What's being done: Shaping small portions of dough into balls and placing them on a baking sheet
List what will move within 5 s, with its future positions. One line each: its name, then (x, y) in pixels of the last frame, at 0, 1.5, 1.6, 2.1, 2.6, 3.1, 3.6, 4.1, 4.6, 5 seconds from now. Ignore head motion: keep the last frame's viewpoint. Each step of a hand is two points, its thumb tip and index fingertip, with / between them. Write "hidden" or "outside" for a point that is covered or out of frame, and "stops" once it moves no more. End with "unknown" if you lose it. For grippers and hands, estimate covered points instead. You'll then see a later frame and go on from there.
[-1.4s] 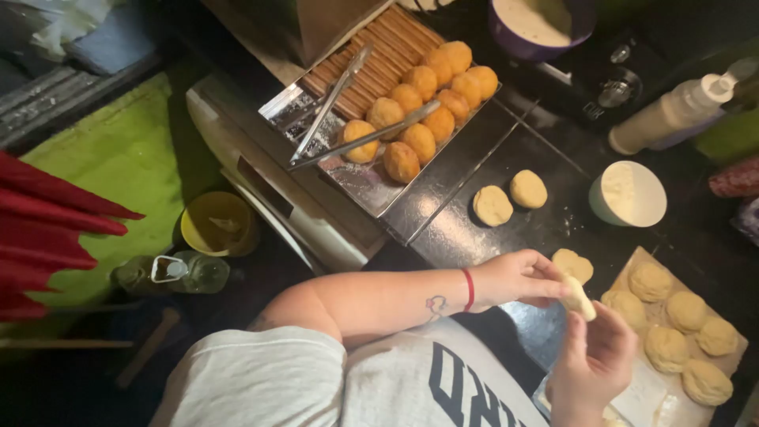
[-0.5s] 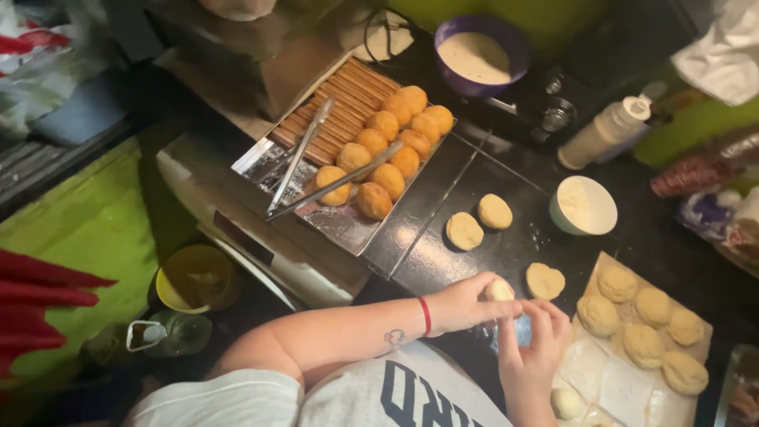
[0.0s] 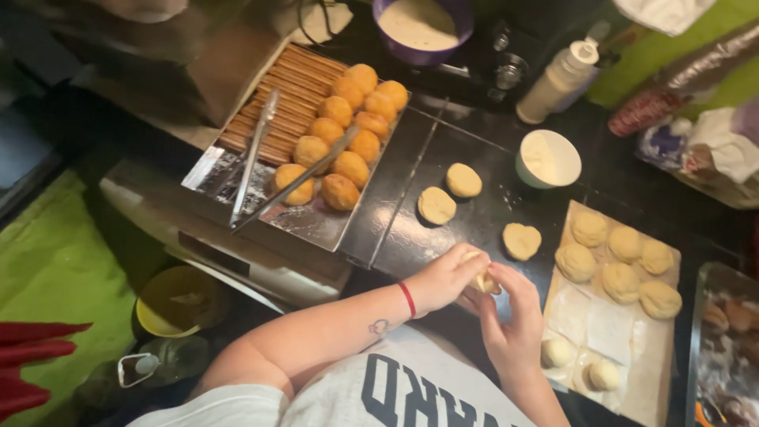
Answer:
small pale dough portion: (482, 276) (480, 283) (484, 282) (479, 272) (469, 260) (468, 253) hidden hidden hidden (456, 276)
left hand: (486, 258)/(485, 262) (489, 260)/(500, 270) (491, 253)/(502, 273) (485, 245)/(494, 267) (480, 237)/(487, 257) (466, 243)/(473, 202) (422, 244)/(432, 211) (407, 246)/(425, 231) (403, 242)/(423, 240) (397, 236)/(415, 241)
right hand: (488, 294)/(493, 272) (490, 295)/(499, 279) (495, 290)/(500, 273) (483, 282)/(497, 261) (489, 267)/(493, 248) (473, 268)/(472, 251) (462, 274)/(470, 251) (438, 262)/(440, 240) (439, 253)/(442, 233) (445, 281)/(461, 259)

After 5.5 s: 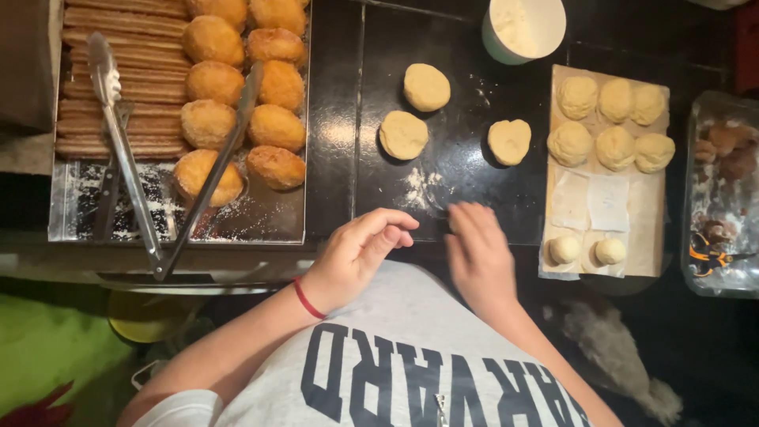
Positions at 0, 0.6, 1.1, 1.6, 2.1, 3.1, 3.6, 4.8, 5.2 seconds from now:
small pale dough portion: hidden hidden hidden hidden hidden hidden (500, 230) (493, 205) (492, 203)
left hand: (394, 227)/(414, 224) (399, 230)/(415, 234) (406, 237)/(419, 240) (411, 244)/(425, 245) (426, 253)/(440, 253) (435, 263)/(448, 264) (451, 249)/(456, 239) (499, 210)/(494, 181) (517, 235)/(523, 203)
right hand: (449, 233)/(452, 207) (419, 205)/(419, 178) (411, 196)/(415, 170) (416, 198)/(419, 176) (434, 193)/(439, 170) (443, 201)/(454, 173) (554, 246)/(563, 243) (651, 295)/(653, 285) (657, 302)/(659, 291)

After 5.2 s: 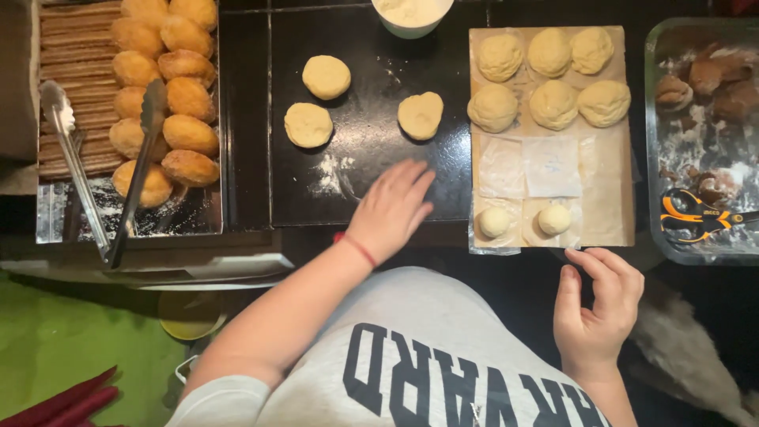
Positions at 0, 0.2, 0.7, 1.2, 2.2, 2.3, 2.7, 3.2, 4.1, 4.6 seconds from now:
small pale dough portion: (392, 175) (387, 174) hidden hidden (406, 193) (408, 193) (463, 176) (506, 164) (498, 162) (498, 162)
small pale dough portion: (420, 115) (420, 115) (420, 115) (420, 115) (420, 115) (420, 115) (420, 115) (420, 115) (334, 110) (415, 155)
left hand: (429, 207)/(430, 173) (392, 184)/(385, 162) (410, 180)/(403, 157) (421, 172)/(415, 150) (424, 212)/(397, 174) (416, 207)/(406, 180) (467, 193)/(468, 158) (504, 178)/(515, 154) (323, 127)/(321, 118) (405, 177)/(420, 166)
right hand: (573, 267)/(572, 253) (583, 269)/(586, 256) (610, 277)/(610, 265) (639, 275)/(641, 262) (640, 241)/(640, 235) (637, 241)/(637, 236) (644, 255)/(643, 245) (650, 267)/(648, 256) (580, 238)/(576, 230) (554, 239)/(552, 229)

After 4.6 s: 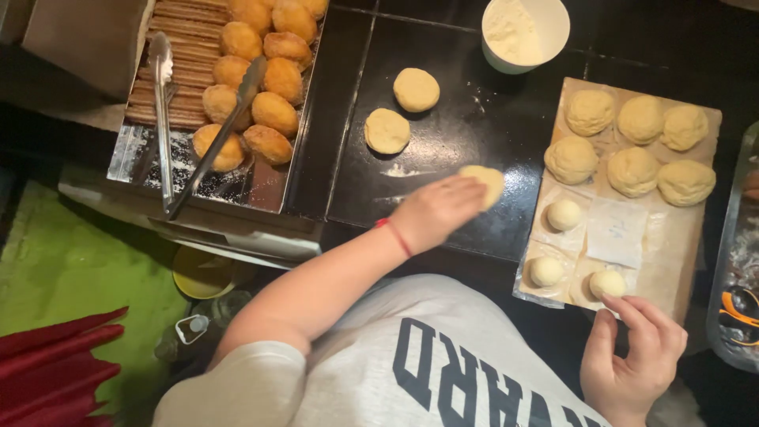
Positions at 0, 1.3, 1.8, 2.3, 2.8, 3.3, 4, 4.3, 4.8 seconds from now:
small pale dough portion: (482, 186) (451, 188) (432, 188) (421, 197) (433, 210) (453, 217) (461, 246) (481, 249) (470, 250)
left hand: (469, 206)/(488, 199) (442, 176)/(446, 167) (414, 181)/(443, 177) (426, 196)/(441, 176) (430, 202)/(438, 198) (431, 219)/(441, 199) (452, 235)/(462, 219) (471, 245)/(485, 233) (469, 243)/(485, 224)
right hand: (610, 308)/(612, 299) (462, 200)/(474, 177) (440, 213)/(440, 198) (436, 233)/(448, 196) (451, 234)/(472, 212) (479, 247)/(489, 232) (494, 278)/(501, 254) (513, 277)/(520, 278) (485, 276)/(486, 253)

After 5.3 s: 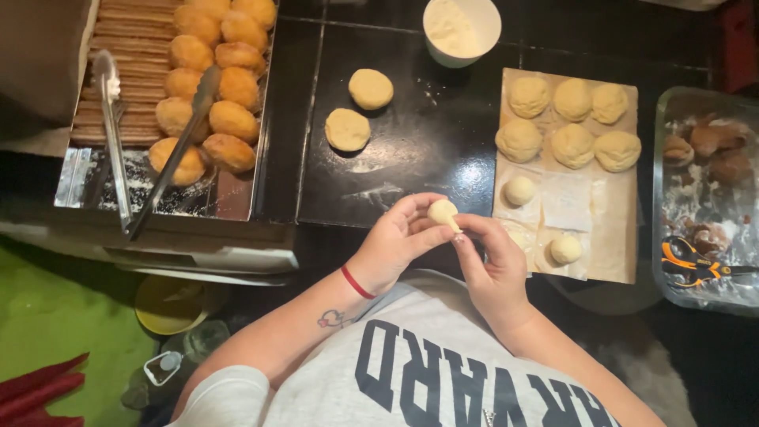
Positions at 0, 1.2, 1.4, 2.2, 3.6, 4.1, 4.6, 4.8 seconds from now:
small pale dough portion: (444, 215) (394, 220) (411, 205) (392, 214) (346, 195) (360, 192) (397, 185) (411, 187)
left hand: (451, 231)/(443, 197) (384, 188)/(414, 198) (395, 197)/(399, 193) (401, 205)/(412, 186) (361, 176)/(371, 193) (346, 177)/(358, 134) (325, 169)/(342, 130) (333, 161)/(322, 126)
right hand: (458, 236)/(457, 220) (408, 226)/(404, 201) (423, 221)/(434, 195) (394, 236)/(401, 200) (393, 199)/(394, 183) (382, 200)/(366, 194) (395, 195)/(408, 167) (403, 203)/(409, 171)

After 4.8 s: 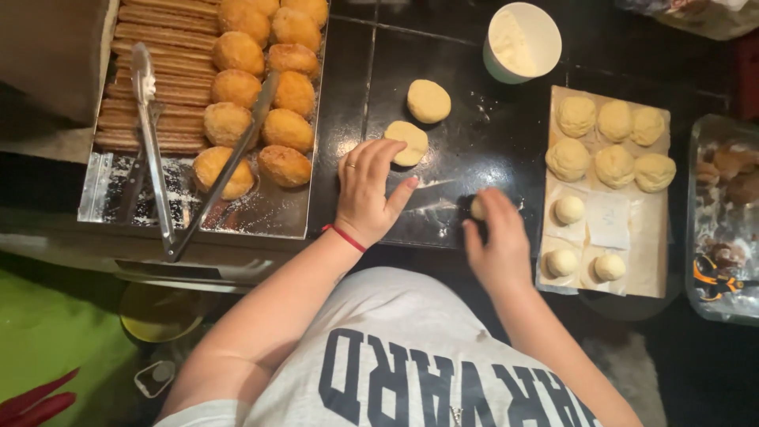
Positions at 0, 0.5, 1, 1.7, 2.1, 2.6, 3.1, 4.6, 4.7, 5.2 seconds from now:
small pale dough portion: (479, 208) (469, 220) (459, 223) hidden hidden hidden hidden hidden (489, 207) hidden
left hand: (417, 183)/(404, 146) (412, 177)/(394, 145) (412, 179)/(395, 148) (410, 179)/(396, 152) (411, 181)/(400, 155) stops
right hand: (467, 222)/(481, 192) (469, 224)/(470, 201) (455, 231)/(458, 202) (422, 184)/(430, 157) (416, 216)/(426, 188) (414, 234)/(421, 208) (432, 235)/(439, 204) (457, 203)/(467, 178) (491, 201)/(499, 179) (486, 197)/(494, 174)

